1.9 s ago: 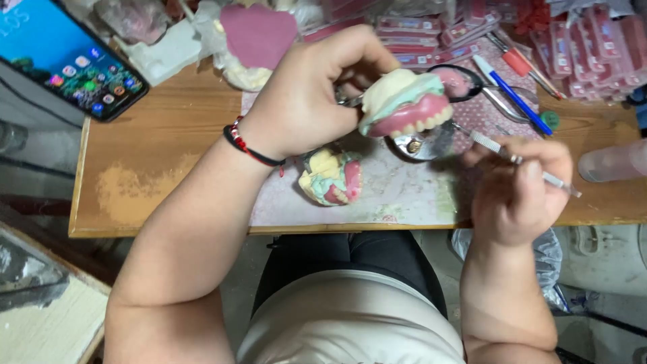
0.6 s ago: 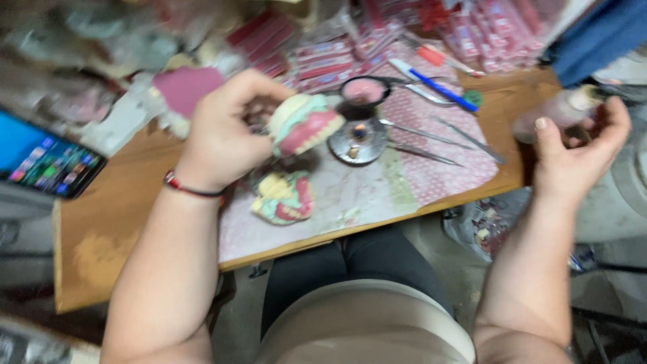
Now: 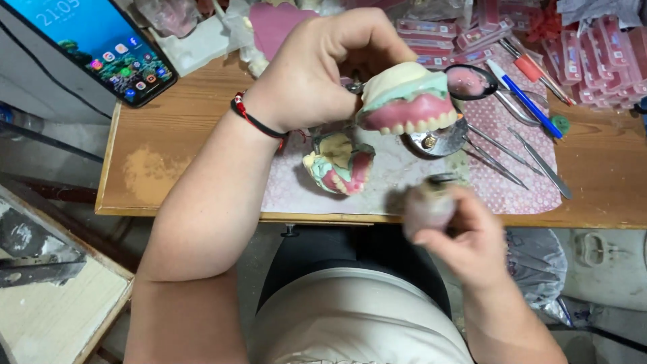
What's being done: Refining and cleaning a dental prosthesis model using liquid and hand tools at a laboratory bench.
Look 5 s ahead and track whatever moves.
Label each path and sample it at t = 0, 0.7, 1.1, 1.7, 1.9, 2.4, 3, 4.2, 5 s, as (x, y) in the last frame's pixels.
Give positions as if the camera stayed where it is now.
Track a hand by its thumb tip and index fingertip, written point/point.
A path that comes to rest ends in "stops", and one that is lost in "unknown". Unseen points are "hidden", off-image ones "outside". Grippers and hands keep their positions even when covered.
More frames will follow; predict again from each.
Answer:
upper denture model on metal articulator arm: (406, 100) (404, 87) (405, 87) (405, 86) (405, 87) (382, 111) (361, 134) (387, 108) (409, 121)
lower denture model on metal articulator base: (339, 165) (331, 167) (333, 166) (332, 171) (333, 172) (330, 176) (328, 190) (360, 176) (409, 243)
plastic alcohol torch bottle: (430, 207) (393, 224) (398, 221) (408, 207) (407, 200) (588, 156) (592, 155) (606, 152) (611, 157)
left hand: (381, 103)/(406, 70) (405, 105)/(406, 58) (403, 102)/(405, 60) (397, 105)/(403, 60) (402, 109)/(403, 61) (386, 131)/(393, 74) (369, 139)/(385, 85) (391, 127)/(398, 64) (432, 156)/(459, 73)
right hand: (417, 239)/(433, 197) (382, 257)/(396, 204) (389, 254)/(395, 208) (392, 235)/(411, 185) (393, 226)/(411, 179) (572, 160)/(612, 141) (597, 156)/(611, 141) (619, 160)/(644, 150) (446, 165)/(411, 146)

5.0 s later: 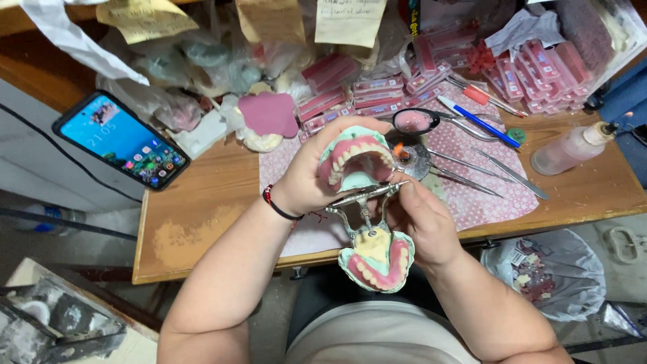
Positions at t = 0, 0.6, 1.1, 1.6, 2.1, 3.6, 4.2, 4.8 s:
upper denture model on metal articulator arm: (356, 162) (338, 218) (273, 297) (116, 306) (91, 285) (347, 207) (334, 193) (334, 191)
lower denture model on metal articulator base: (377, 257) (384, 278) (340, 305) (266, 287) (224, 219) stops
plastic alcohol torch bottle: (570, 150) (570, 150) (570, 150) (570, 150) (570, 150) (576, 151) (410, 234) (378, 241)
left hand: (379, 184)/(383, 121) (355, 223)/(360, 180) (284, 310)/(286, 250) (177, 250)/(121, 259) (153, 266)/(129, 255) (354, 217)/(345, 175) (345, 201)/(320, 165) (341, 195)/(317, 163)
right hand: (409, 188)/(379, 178) (402, 200)/(373, 227) (333, 217)/(333, 251) (228, 216)/(247, 245) (232, 160)/(232, 169) (554, 158)/(593, 138) (406, 267)/(415, 223) (373, 273)/(383, 220)

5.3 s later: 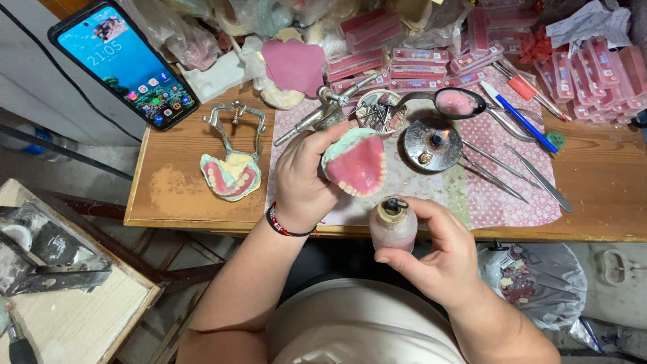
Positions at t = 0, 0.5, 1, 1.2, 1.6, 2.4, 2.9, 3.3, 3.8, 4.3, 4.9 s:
upper denture model on metal articulator arm: (355, 162) (350, 158) (353, 160) (355, 163) (357, 168) (346, 175) (336, 163) (349, 145) (349, 160) (357, 158) (360, 164)
plastic alcohol torch bottle: (393, 225) (403, 219) (408, 209) (414, 201) (415, 200) (411, 202) (408, 213) (426, 201) (411, 199) (409, 211) (408, 206)
left hand: (359, 164)/(342, 127) (355, 163)/(337, 123) (353, 165)/(341, 123) (362, 168)/(344, 124) (360, 178)/(345, 134) (360, 190)/(342, 134) (362, 183)/(333, 119) (326, 187)/(337, 109) (313, 140)/(324, 129) (325, 149)/(304, 119) (333, 153)/(315, 122)
right hand: (378, 256)/(400, 206) (390, 245)/(410, 199) (396, 233)/(416, 190) (399, 224)/(423, 183) (401, 221)/(423, 181) (396, 227)/(414, 187) (393, 242)/(410, 196) (411, 225)/(431, 188) (396, 225)/(416, 186) (390, 237)/(418, 190) (391, 229)/(415, 187)

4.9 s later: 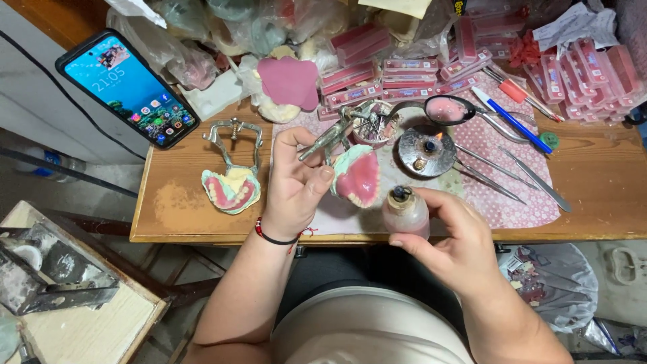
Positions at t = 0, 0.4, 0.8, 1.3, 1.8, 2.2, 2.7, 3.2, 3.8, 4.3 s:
upper denture model on metal articulator arm: (356, 174) (354, 176) (348, 175) (347, 170) (348, 165) (351, 163) (361, 161) stops
plastic alcohol torch bottle: (405, 213) (406, 200) (404, 208) (395, 215) (404, 211) (427, 207) (418, 199) (401, 214) (406, 213) (408, 206)
left hand: (330, 165)/(311, 136) (325, 164)/(308, 137) (318, 161)/(303, 126) (316, 166)/(303, 132) (313, 170)/(300, 116) (320, 180)/(315, 130) (347, 192)/(318, 175) (343, 191)/(315, 182) (339, 190)/(316, 190) (330, 186)/(312, 192)
right hand: (390, 237)/(411, 194) (391, 224)/(416, 182) (387, 232)/(413, 189) (382, 243)/(403, 195) (392, 241)/(412, 196) (412, 235)/(438, 198) (403, 226)/(429, 183) (388, 244)/(408, 198) (392, 241)/(415, 195) (392, 235)/(417, 188)

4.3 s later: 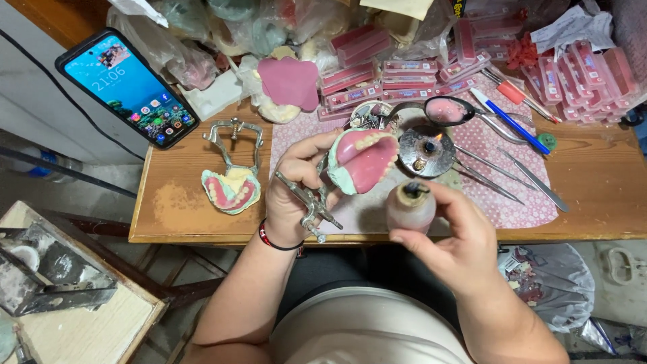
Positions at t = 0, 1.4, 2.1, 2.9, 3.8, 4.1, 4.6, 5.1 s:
upper denture model on metal articulator arm: (362, 161) (361, 155) (356, 152) (351, 146) (351, 150) (346, 148) (345, 149) (332, 155)
plastic alcohol torch bottle: (410, 207) (389, 210) (385, 216) (395, 210) (403, 200) (397, 206) (396, 202) (390, 208)
left hand: (334, 187)/(315, 193) (344, 188)/(319, 184) (342, 183)/(312, 181) (345, 182)/(305, 159) (333, 179)/(302, 138) (332, 167)/(281, 124) (327, 172)/(288, 125) (303, 165)/(301, 126)
right hand: (395, 235)/(419, 189) (373, 238)/(400, 189) (370, 241)/(394, 197) (375, 227)/(407, 187) (383, 219)/(415, 178) (373, 226)/(409, 180) (375, 222)/(409, 176) (368, 227)/(402, 179)

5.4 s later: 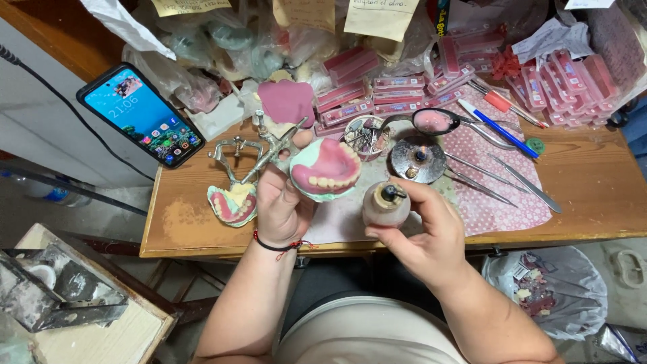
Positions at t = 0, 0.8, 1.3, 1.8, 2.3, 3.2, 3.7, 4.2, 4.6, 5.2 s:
upper denture model on metal articulator arm: (325, 168) (316, 185) (322, 209) (324, 209) (327, 207) (322, 202) (326, 201) (318, 227) (314, 319) (183, 292)
plastic alcohol torch bottle: (386, 205) (373, 223) (388, 214) (391, 235) (392, 232) (504, 187) (588, 182) (586, 176) hidden hidden
left hand: (294, 176)/(297, 144) (290, 175)/(312, 141) (302, 169)/(323, 162) (301, 171)/(343, 173) (304, 172)/(336, 165) (289, 173)/(324, 159) (292, 172)/(312, 162) (301, 192)/(314, 179) (315, 271)/(326, 262) (218, 292)/(210, 266)
right hand: (369, 226)/(395, 181) (362, 252)/(375, 199) (378, 243)/(391, 199) (385, 265)/(395, 215) (383, 266)/(402, 215) (488, 205)/(519, 175) (587, 178)/(585, 165) (599, 200)/(568, 205) (376, 289)/(367, 255) (262, 319)/(260, 268)

